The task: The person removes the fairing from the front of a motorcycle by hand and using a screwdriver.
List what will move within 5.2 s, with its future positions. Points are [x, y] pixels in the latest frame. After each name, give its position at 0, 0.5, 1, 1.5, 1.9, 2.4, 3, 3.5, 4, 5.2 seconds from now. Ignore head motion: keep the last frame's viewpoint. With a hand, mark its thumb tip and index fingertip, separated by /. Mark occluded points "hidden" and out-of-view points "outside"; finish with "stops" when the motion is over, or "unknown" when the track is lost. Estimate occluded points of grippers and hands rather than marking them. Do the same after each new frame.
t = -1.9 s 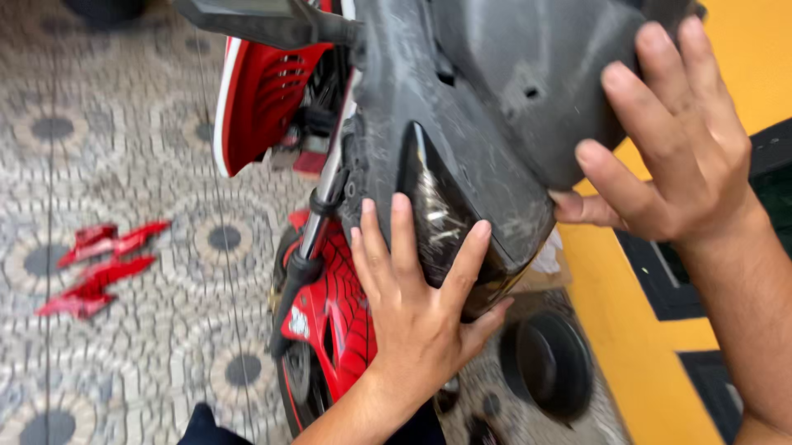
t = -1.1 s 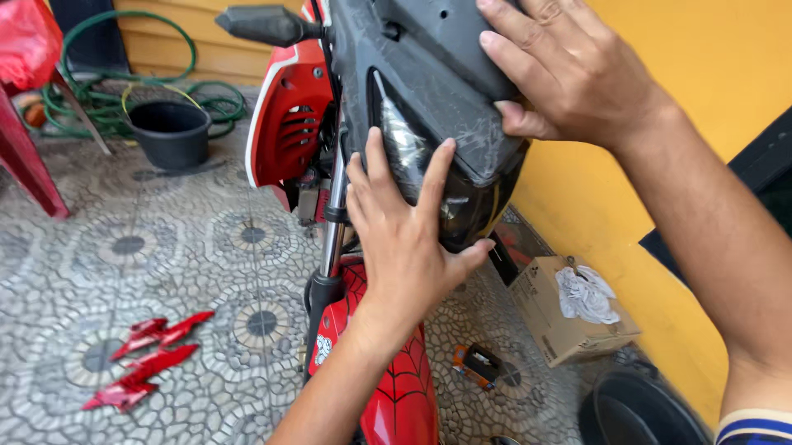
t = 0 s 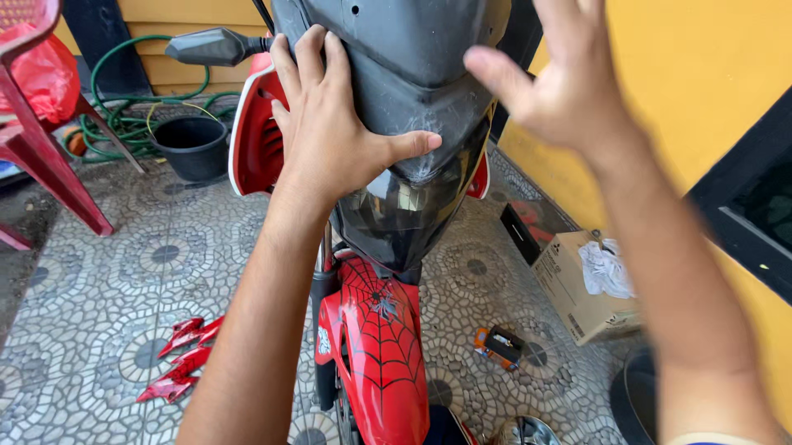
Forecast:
dark grey headlight fairing: [402, 167] [396, 152] [392, 148] [388, 157] [374, 165] [374, 218] [394, 245] [402, 269] [409, 283] [423, 271]
left hand: [432, 148]/[324, 32] [396, 86]/[312, 29] [358, 97]/[286, 44] [335, 115]/[332, 133] [312, 117]/[322, 130] [271, 169]/[290, 147] [287, 264]/[284, 190] [293, 317]/[295, 225] [306, 346]/[288, 264] [415, 329]/[338, 269]

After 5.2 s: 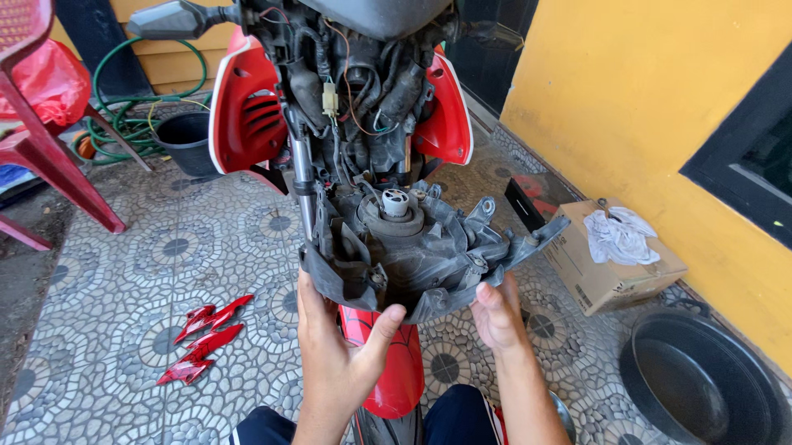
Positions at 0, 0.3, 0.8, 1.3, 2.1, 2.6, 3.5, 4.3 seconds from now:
dark grey headlight fairing: [415, 257] [401, 258] [402, 279] [418, 263] [429, 307] [403, 367] stops
left hand: [398, 305]/[321, 251] [367, 309]/[319, 265] [371, 333]/[294, 274] [409, 324]/[288, 261] [305, 400]/[257, 355] outside outside outside
right hand: [483, 289]/[469, 245] [481, 292]/[482, 241] [470, 326]/[469, 268] [507, 299]/[496, 237] [620, 329]/[562, 278] outside outside [387, 331]/[402, 332]

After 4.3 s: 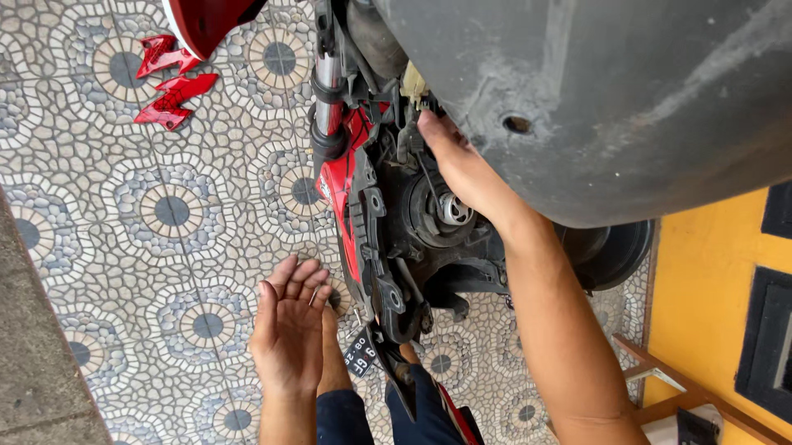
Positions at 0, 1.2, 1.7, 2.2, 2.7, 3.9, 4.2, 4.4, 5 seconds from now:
yellowish and black wiring connector: hidden [433, 164] [429, 182] [435, 171] stops
left hand: [258, 287]/[296, 260] [425, 179]/[412, 176] [418, 175]/[427, 162] [424, 170]/[419, 164] [428, 164]/[427, 150] [421, 163]/[429, 149] [417, 162]/[426, 151] [413, 162]/[424, 153] [416, 156]/[426, 146]
right hand: [418, 117]/[435, 113] [428, 177]/[447, 181] [430, 194]/[448, 187] [466, 175]/[447, 175] [454, 182]/[443, 183] [451, 182]/[446, 199] stops

